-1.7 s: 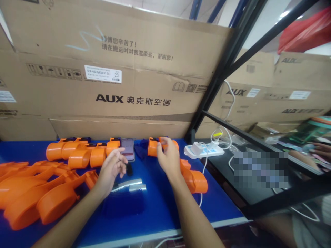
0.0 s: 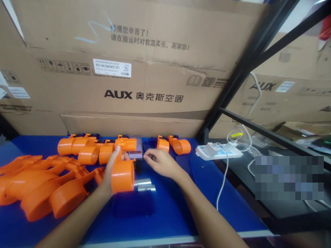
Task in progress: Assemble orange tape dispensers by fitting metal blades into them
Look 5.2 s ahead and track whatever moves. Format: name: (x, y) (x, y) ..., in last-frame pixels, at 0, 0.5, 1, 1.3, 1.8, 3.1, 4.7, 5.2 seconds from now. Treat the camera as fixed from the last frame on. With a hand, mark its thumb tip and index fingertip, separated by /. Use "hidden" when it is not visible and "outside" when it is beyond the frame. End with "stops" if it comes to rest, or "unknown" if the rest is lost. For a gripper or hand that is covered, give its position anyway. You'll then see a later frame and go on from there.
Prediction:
orange tape dispenser body: (123, 171) (123, 173) (124, 173) (124, 174) (129, 174) (135, 184) (119, 175) (133, 179)
silver metal blade: hidden (137, 181) (139, 179) (139, 178) (141, 156) (146, 152) (128, 145) (133, 148)
black plastic roller: (138, 168) (138, 168) (138, 168) (138, 168) (138, 168) (138, 168) (138, 168) (150, 153)
left hand: (120, 145)/(126, 161) (122, 147)/(127, 164) (123, 147)/(128, 164) (123, 147)/(128, 163) (126, 149)/(132, 163) (137, 154)/(141, 159) (125, 147)/(126, 159) (131, 151)/(132, 160)
right hand: (146, 156)/(145, 160) (145, 180)/(143, 180) (147, 180)/(142, 178) (147, 176)/(142, 179) (150, 154)/(148, 156) (151, 152)/(147, 150) (145, 164)/(139, 159) (149, 158)/(148, 153)

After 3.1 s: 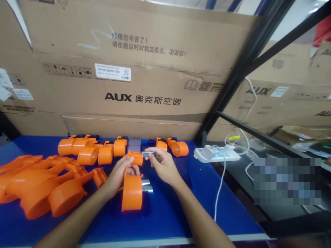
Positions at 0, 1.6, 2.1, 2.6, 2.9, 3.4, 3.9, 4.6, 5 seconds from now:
orange tape dispenser body: (132, 185) (117, 176) (130, 180) (137, 190) (123, 182) (125, 184) (127, 184) (135, 186) (132, 189)
silver metal blade: (143, 153) (126, 146) (131, 149) (134, 155) hidden hidden hidden (131, 151) (131, 153)
black plastic roller: hidden (136, 168) (148, 154) (138, 158) (131, 152) (132, 152) (132, 152) (133, 154) (131, 156)
small dark blue end cap: hidden hidden hidden hidden hidden hidden (154, 161) (144, 164) (143, 159)
left hand: (134, 155)/(139, 160) (124, 148)/(124, 160) (129, 152)/(130, 161) (139, 160)/(140, 164) (128, 151)/(129, 164) (128, 150)/(131, 162) (129, 151)/(131, 164) (132, 152)/(138, 159) (135, 156)/(136, 157)
right hand: (148, 153)/(145, 151) (143, 165)/(137, 160) (147, 159)/(146, 155) (143, 164)/(138, 153) (149, 157)/(146, 148) (147, 165)/(146, 159) (148, 159)/(149, 162) (143, 160)/(140, 159) (144, 156)/(138, 161)

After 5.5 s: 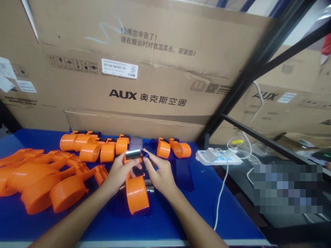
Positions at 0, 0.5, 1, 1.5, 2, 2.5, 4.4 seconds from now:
orange tape dispenser body: (137, 189) (134, 189) (134, 189) (134, 189) (134, 200) (133, 198) hidden
small dark blue end cap: (145, 155) (142, 155) (141, 155) (141, 155) (142, 163) (140, 162) hidden
translucent blue side cover: hidden hidden hidden hidden (151, 153) hidden (147, 160)
left hand: (140, 158)/(139, 155) (138, 157)/(137, 156) (137, 157)/(137, 159) (138, 158)/(137, 156) (148, 170)/(144, 152) (148, 165)/(147, 154) unknown
right hand: (145, 160)/(142, 150) (144, 163)/(141, 148) (144, 164)/(141, 148) (145, 163)/(140, 148) (148, 158)/(142, 152) (144, 159)/(146, 156) (152, 154)/(151, 157)

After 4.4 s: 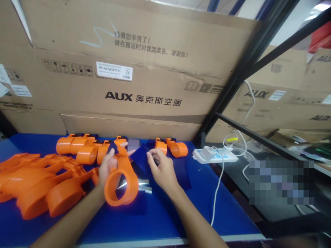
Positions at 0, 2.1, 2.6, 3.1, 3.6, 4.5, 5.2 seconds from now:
orange tape dispenser body: hidden hidden (133, 191) (132, 189) (144, 169) (137, 161) (137, 152)
translucent blue side cover: (143, 160) (142, 160) (147, 156) (145, 155) (150, 156) (148, 160) (141, 165)
right hand: (148, 154)/(147, 157) (154, 148)/(142, 146) (140, 162)/(146, 141) (142, 160)/(143, 143) (148, 160)/(147, 146) (142, 168)/(143, 147) (143, 167)/(139, 152)

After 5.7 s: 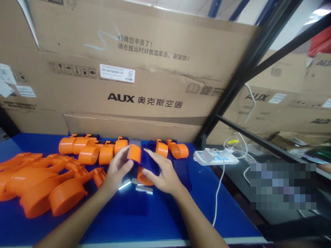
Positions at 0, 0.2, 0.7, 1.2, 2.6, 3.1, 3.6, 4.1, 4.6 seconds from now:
orange tape dispenser body: (140, 164) (143, 180) (145, 162) (158, 151) (194, 178) (200, 179) stops
orange tape dispenser body: (71, 194) (71, 194) (71, 194) (71, 194) (71, 194) (71, 194) (71, 194) (71, 191) (73, 162)
black plastic roller: hidden (138, 149) (128, 144) (138, 134) hidden hidden hidden hidden hidden
translucent blue side cover: (148, 161) (150, 153) (141, 147) (148, 140) hidden hidden hidden hidden hidden
left hand: (134, 160)/(133, 147) (136, 162)/(138, 154) (132, 152)/(131, 155) (131, 152)/(134, 153) (140, 161)/(139, 163) (141, 163)/(141, 166) (141, 187)/(140, 193) (149, 216)/(140, 220) (147, 206)/(144, 213)
right hand: (143, 169)/(143, 149) (149, 162)/(143, 169) (155, 158)/(147, 146) (167, 157)/(163, 148) (186, 180)/(185, 169) (173, 184)/(172, 182) (125, 177)/(118, 173) (103, 181)/(87, 170) (106, 171)/(97, 150)

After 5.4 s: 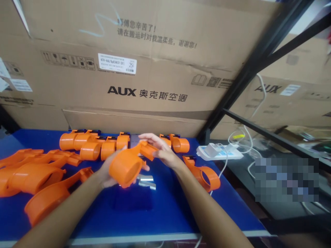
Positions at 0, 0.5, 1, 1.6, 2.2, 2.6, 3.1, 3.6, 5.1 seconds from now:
orange tape dispenser body: (129, 164) (129, 166) (128, 170) (126, 174) (132, 179) (135, 182) (130, 175) (115, 170) (137, 185)
silver metal blade: (146, 178) (146, 178) (145, 178) (149, 154) (149, 148) (144, 149) (139, 144) (124, 138) (137, 149)
black plastic roller: hidden hidden hidden hidden hidden hidden hidden (132, 163) (143, 152)
right hand: (151, 154)/(141, 137) (139, 149)/(137, 139) (146, 175)/(145, 172) (148, 157)/(147, 157) (150, 149)/(146, 146) (148, 151)/(145, 146) (151, 150)/(146, 146) (143, 159)/(137, 153) (147, 156)/(143, 148)

